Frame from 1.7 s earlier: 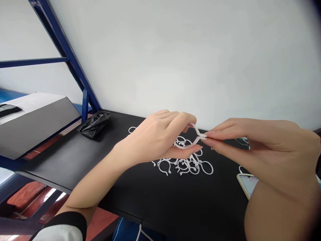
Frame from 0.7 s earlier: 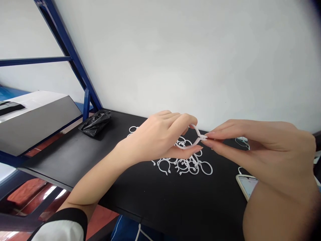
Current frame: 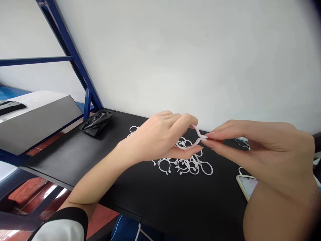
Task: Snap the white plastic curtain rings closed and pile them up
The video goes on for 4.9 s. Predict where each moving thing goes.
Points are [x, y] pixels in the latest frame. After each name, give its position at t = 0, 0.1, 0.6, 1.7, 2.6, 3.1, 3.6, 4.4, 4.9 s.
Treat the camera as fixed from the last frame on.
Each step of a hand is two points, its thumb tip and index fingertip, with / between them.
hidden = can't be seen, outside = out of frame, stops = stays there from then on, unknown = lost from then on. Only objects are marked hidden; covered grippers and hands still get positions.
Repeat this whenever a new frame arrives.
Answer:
white plastic curtain ring: [188, 137] [188, 137] [189, 137] [188, 138] [188, 139] [151, 120] [146, 126] [140, 133] hidden
left hand: [202, 147]/[192, 132] [202, 147]/[192, 132] [202, 147]/[193, 131] [203, 149]/[191, 134] [208, 158]/[192, 132] [158, 125]/[152, 121] unknown
right hand: [210, 142]/[213, 144] [210, 142]/[213, 144] [209, 140]/[214, 145] [210, 140]/[213, 147] [212, 138]/[216, 146] [200, 129]/[202, 133] [189, 126]/[190, 131] unknown

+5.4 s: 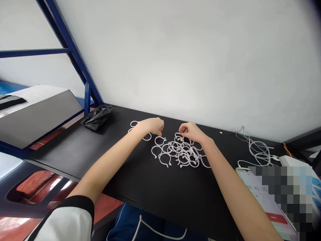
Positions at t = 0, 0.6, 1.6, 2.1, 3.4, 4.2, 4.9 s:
white plastic curtain ring: [159, 141] [174, 122] [185, 128] [186, 129] [183, 126] [184, 127] [183, 129]
left hand: [161, 136]/[160, 132] [171, 115]/[171, 119] [184, 123]/[184, 126] [203, 146]/[189, 123] [188, 130]/[189, 120] [190, 131]/[191, 120] [197, 137]/[189, 123]

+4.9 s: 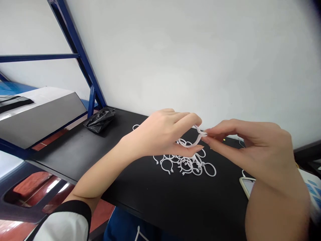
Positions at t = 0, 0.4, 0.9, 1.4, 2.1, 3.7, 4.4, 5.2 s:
white plastic curtain ring: [189, 136] [190, 135] [186, 135] [184, 137] [184, 145] stops
left hand: [203, 145]/[195, 130] [202, 142]/[196, 128] [209, 160]/[199, 127] [200, 143]/[189, 133] [197, 145]/[191, 141] [199, 143]/[194, 140] [198, 143]/[192, 142] [197, 141]/[190, 142]
right hand: [207, 138]/[210, 141] [207, 136]/[213, 141] [204, 139]/[212, 145] [203, 142]/[201, 143] [208, 146]/[209, 155] unknown

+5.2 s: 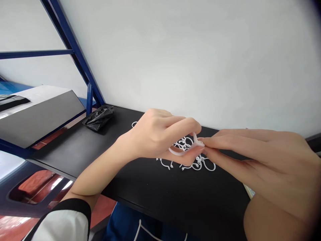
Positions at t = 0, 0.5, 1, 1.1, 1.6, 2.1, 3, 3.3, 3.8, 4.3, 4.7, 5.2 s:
white plastic curtain ring: [183, 143] [182, 143] [185, 134] [181, 127] [149, 126] [150, 130] [148, 131] [149, 131] [149, 131] hidden hidden hidden
white plastic curtain ring: [158, 159] [158, 159] [158, 159] [158, 159] [158, 159] [158, 159] [158, 159] [159, 156] [159, 154] [186, 128] [186, 127] [184, 126]
left hand: [196, 140]/[188, 140] [195, 141]/[188, 139] [206, 151]/[190, 128] [194, 141]/[182, 125] [153, 130]/[150, 126] [154, 132]/[152, 128] [152, 131]/[150, 127] [152, 131]/[149, 127] [152, 129]/[151, 123] [177, 119]/[180, 118] [179, 125]/[186, 118] [178, 127]/[184, 121]
right hand: [210, 144]/[216, 157] [208, 143]/[209, 152] [202, 137]/[205, 142] [196, 132]/[197, 138] [185, 126]/[186, 129] [185, 128]/[186, 130] [158, 151]/[159, 151] [158, 151]/[159, 146] [158, 147]/[159, 145] [179, 122]/[181, 123] stops

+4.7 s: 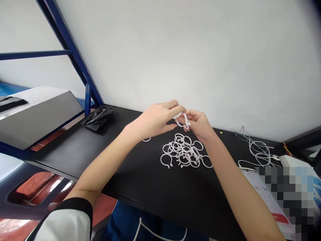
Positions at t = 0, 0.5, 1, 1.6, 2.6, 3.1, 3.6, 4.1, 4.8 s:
white plastic curtain ring: [181, 120] [179, 120] [177, 121] [178, 122] [182, 129] [179, 130] [181, 131] [180, 134] [181, 134]
left hand: [177, 123]/[183, 116] [175, 124]/[182, 118] [175, 126]/[180, 117] [179, 128]/[181, 119] [194, 139]/[192, 128] [193, 138]/[188, 130] [189, 134]/[187, 130] stops
right hand: [177, 120]/[179, 119] [176, 120]/[178, 119] [189, 117]/[187, 119] [191, 126]/[191, 127] [201, 134]/[205, 135] [205, 132]/[206, 135] [203, 133]/[204, 136] [203, 135]/[206, 143] [205, 136]/[203, 142]

